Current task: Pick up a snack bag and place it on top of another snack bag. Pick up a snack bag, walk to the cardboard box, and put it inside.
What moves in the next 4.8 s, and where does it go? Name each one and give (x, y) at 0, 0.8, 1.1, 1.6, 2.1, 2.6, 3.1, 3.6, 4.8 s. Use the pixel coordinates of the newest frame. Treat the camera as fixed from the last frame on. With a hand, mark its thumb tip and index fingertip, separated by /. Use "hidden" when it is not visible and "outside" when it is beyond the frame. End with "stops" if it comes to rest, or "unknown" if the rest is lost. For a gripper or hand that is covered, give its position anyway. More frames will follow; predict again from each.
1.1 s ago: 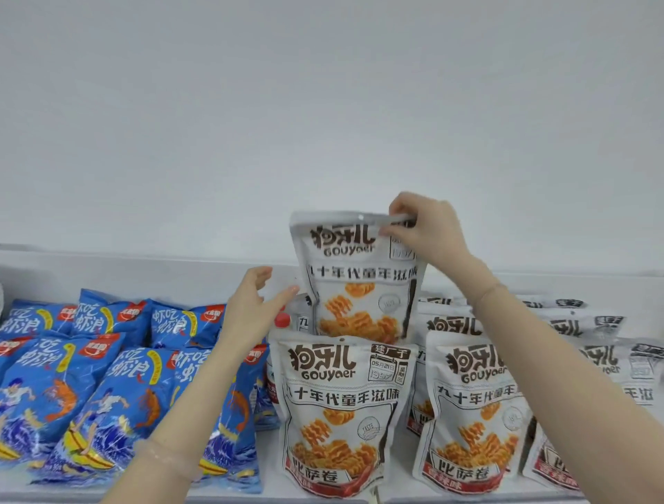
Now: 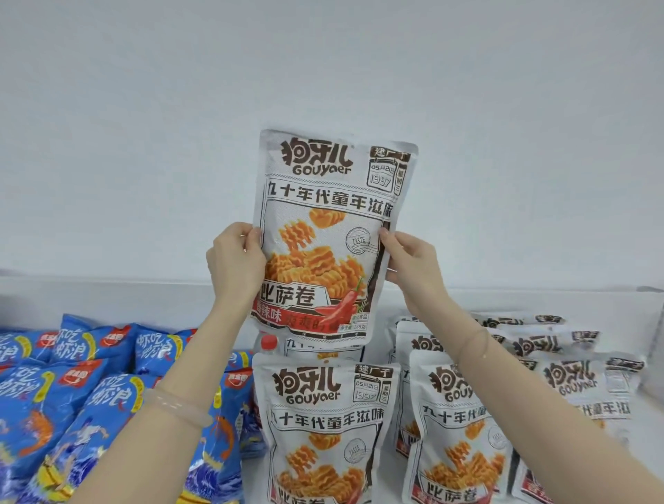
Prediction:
white Gouyaer snack bag: (326, 241) (328, 267) (331, 303) (328, 346) stops
white Gouyaer snack bag with torn top: (324, 350) (324, 350) (324, 350) (324, 350) (324, 350) (324, 350) (328, 308) (358, 210) outside
left hand: (253, 227)/(262, 235) (290, 245)/(274, 241) (302, 276)/(278, 250) (293, 337)/(292, 321) (277, 364)/(286, 359) (293, 291)/(290, 286) (273, 300)/(274, 304) (328, 259)/(303, 227) outside
right hand: (381, 233)/(367, 243) (379, 245)/(367, 255) (379, 275)/(369, 274) (385, 322)/(383, 318) (376, 347)/(381, 345) (361, 307)/(362, 293) (356, 273)/(359, 274) (420, 144)/(421, 143) outside

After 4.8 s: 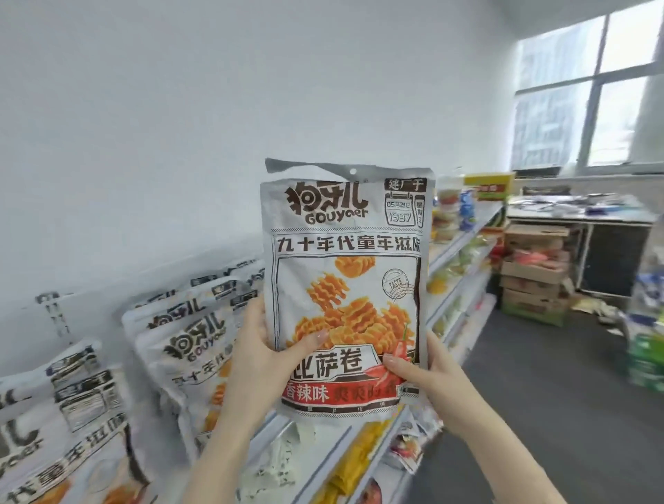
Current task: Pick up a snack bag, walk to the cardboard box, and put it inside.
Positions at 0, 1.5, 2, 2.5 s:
white Gouyaer snack bag with torn top: (345, 291) outside outside outside
left hand: (330, 336)/(295, 304) outside outside outside
right hand: (384, 362)/(386, 323) outside outside outside

